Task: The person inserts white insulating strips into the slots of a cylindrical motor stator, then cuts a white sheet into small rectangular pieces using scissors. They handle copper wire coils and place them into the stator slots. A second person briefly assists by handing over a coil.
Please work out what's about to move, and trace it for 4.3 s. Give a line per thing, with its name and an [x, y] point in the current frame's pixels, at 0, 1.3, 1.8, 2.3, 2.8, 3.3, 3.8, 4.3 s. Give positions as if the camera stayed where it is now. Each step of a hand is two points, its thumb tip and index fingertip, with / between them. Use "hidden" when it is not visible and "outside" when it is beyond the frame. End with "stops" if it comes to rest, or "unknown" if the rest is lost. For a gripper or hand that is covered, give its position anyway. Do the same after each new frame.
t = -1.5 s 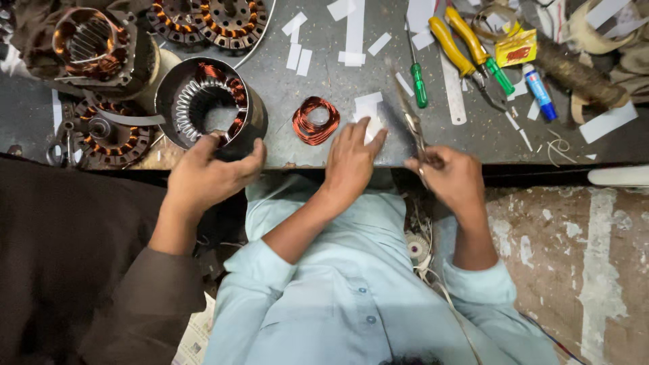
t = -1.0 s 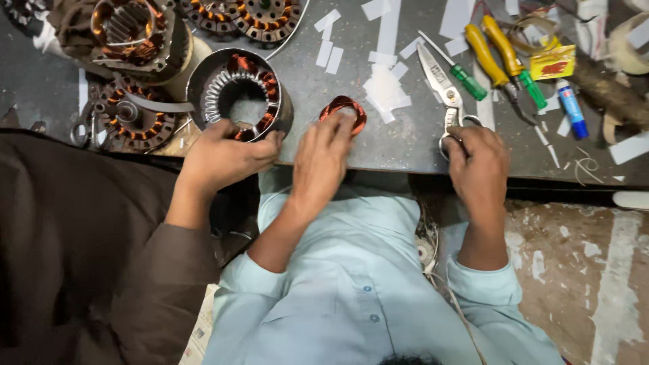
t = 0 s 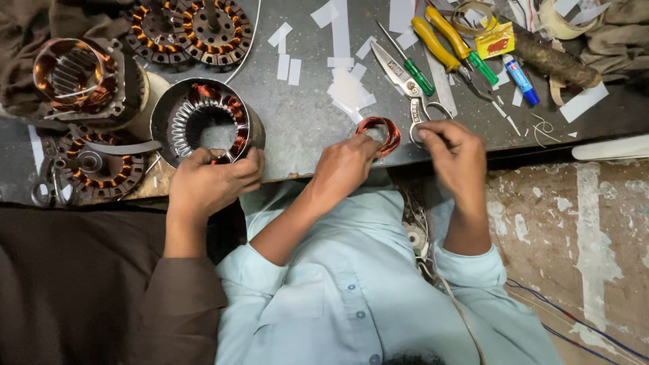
thin copper wire coil: hidden hidden [350, 118] [312, 129] [327, 142] [323, 149] [324, 168] [343, 166]
thick copper wire coil: [377, 137] [400, 140] [384, 142] [371, 117] stops
left hand: [375, 155]/[379, 146] [390, 126]/[396, 110] [339, 120]/[339, 96] [301, 124]/[298, 100] [318, 135]/[317, 114] [314, 138]/[314, 120] [318, 154]/[319, 136] [336, 196]/[330, 174]
right hand: [422, 132]/[422, 125] [426, 130]/[410, 110] [384, 122]/[385, 106] [394, 131]/[388, 121] [357, 156]/[351, 155] [352, 214]/[350, 207] [343, 177]/[341, 159] [362, 180]/[353, 164]

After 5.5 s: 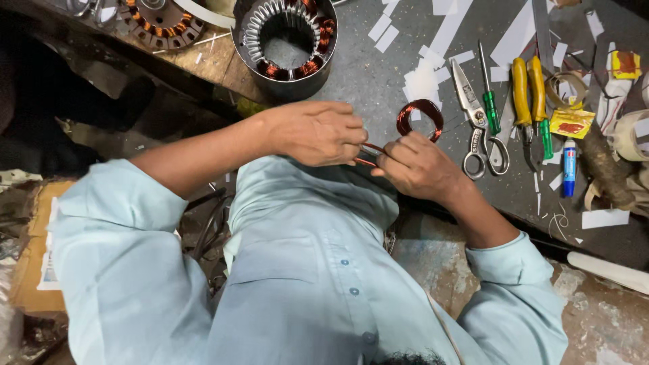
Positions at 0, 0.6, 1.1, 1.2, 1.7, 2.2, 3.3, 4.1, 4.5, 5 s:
thin copper wire coil: [369, 155] [365, 164] [359, 160] [358, 161] [355, 153] [352, 146] [395, 122] [418, 139] [419, 151] [398, 155]
black cylindrical motor stator: [286, 43] [286, 43] [286, 43] [286, 43] [286, 43] [286, 43] [319, 58] [344, 75] [355, 42] [309, 94]
left hand: [346, 164]/[338, 154] [354, 162]/[351, 152] [345, 177]/[337, 161] [342, 176]/[330, 163] [336, 170]/[321, 158] [340, 165]/[328, 152] [272, 45]/[275, 16] [321, 109]/[319, 85] [330, 53]/[328, 47] [274, 73]/[277, 72]
right hand: [375, 176]/[384, 163] [368, 180]/[383, 171] [366, 178]/[374, 164] [365, 181]/[371, 166] [380, 158]/[374, 146] [356, 159]/[358, 145] [393, 141]/[402, 132] [411, 155]/[420, 149] [412, 166]/[421, 160] [395, 170]/[404, 162]

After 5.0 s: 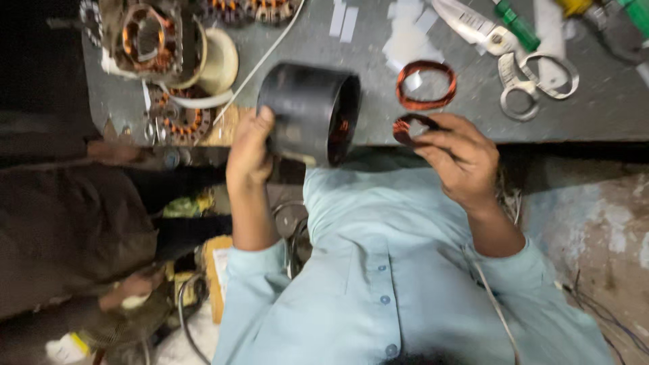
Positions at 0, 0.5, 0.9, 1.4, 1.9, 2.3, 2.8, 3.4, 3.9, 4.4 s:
thin copper wire coil: [415, 130] [396, 118] [350, 154] [359, 152] [340, 136] hidden hidden hidden hidden hidden
black cylindrical motor stator: [308, 113] [304, 95] [298, 135] [299, 135] [301, 132] [303, 133] [327, 107] [330, 104] [338, 94] [334, 95]
left hand: [267, 115]/[277, 108] [268, 117]/[269, 106] [252, 163]/[257, 134] [253, 164]/[260, 134] [251, 160]/[265, 134] [271, 175]/[264, 134] [303, 144]/[303, 122] [307, 118]/[302, 111] [311, 110]/[308, 101] [300, 113]/[294, 106]
right hand: [419, 148]/[424, 135] [402, 138]/[406, 127] [370, 162]/[366, 159] [378, 158]/[377, 155] [341, 145]/[341, 136] [336, 146]/[339, 135] [350, 132]/[347, 120] [342, 128]/[340, 113] [346, 123]/[348, 109] [342, 120]/[342, 105]

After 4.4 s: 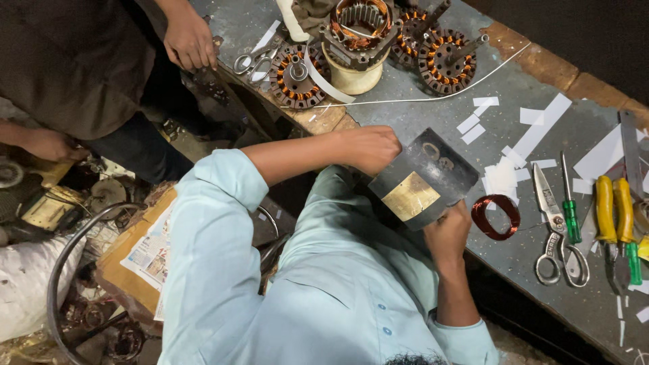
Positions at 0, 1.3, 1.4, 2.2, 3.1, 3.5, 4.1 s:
left hand: [381, 167]/[380, 159] [376, 165]/[379, 160] [380, 164]/[382, 159] [382, 162]/[382, 155] [398, 153]/[407, 146] [477, 191]/[494, 161] [479, 187]/[493, 158]
right hand: [422, 203]/[430, 193] [429, 204]/[432, 196] [431, 207]/[436, 199] [420, 196]/[432, 187] [429, 216]/[439, 213] [544, 216]/[543, 206] [500, 182]/[520, 179]

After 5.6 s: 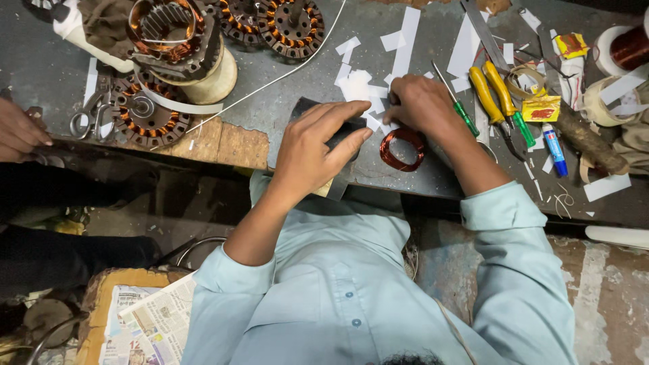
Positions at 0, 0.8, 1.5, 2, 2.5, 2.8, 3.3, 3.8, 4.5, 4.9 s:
black cylindrical motor stator: [324, 145] [312, 141] [311, 142] [315, 141] [317, 140] [320, 140] [315, 145] [312, 153] [314, 158] [307, 158]
small white insulating strip: hidden hidden hidden [368, 103] [375, 109] [373, 108] [372, 115] [366, 142] [358, 176] hidden
left hand: [367, 134]/[365, 106] [364, 117]/[360, 86] [372, 126]/[368, 86] [369, 120]/[374, 91] [367, 112]/[370, 89] [371, 124]/[378, 96] [367, 129]/[372, 111] [337, 125]/[338, 109] [283, 162]/[286, 162] [286, 166]/[284, 159]
right hand: [385, 117]/[399, 98] [379, 109]/[377, 105] [381, 103]/[376, 92] [377, 117]/[386, 105] [373, 121]/[376, 99] [378, 119]/[384, 107] [379, 120]/[379, 115] [416, 128]/[419, 134] [364, 182]/[366, 177] [352, 182]/[351, 173]

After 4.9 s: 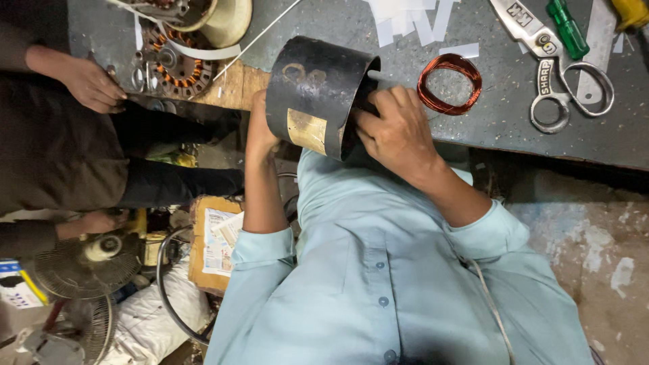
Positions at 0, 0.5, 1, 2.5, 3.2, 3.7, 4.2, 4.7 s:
black cylindrical motor stator: [323, 98] [320, 98] [314, 101] [317, 100] [342, 65] stops
left hand: [299, 109]/[297, 101] [303, 108]/[296, 83] [290, 105]/[284, 82] [299, 106]/[289, 77] [305, 73]/[313, 47] [315, 61]/[329, 47] [314, 62]/[327, 56] [318, 75]/[323, 61]
right hand: [362, 128]/[359, 117] [362, 122]/[361, 113] [376, 124]/[361, 112] [373, 117]/[377, 111] [390, 88]/[394, 83] [373, 92]/[374, 82] [368, 90]/[376, 86] [379, 86]/[382, 79]

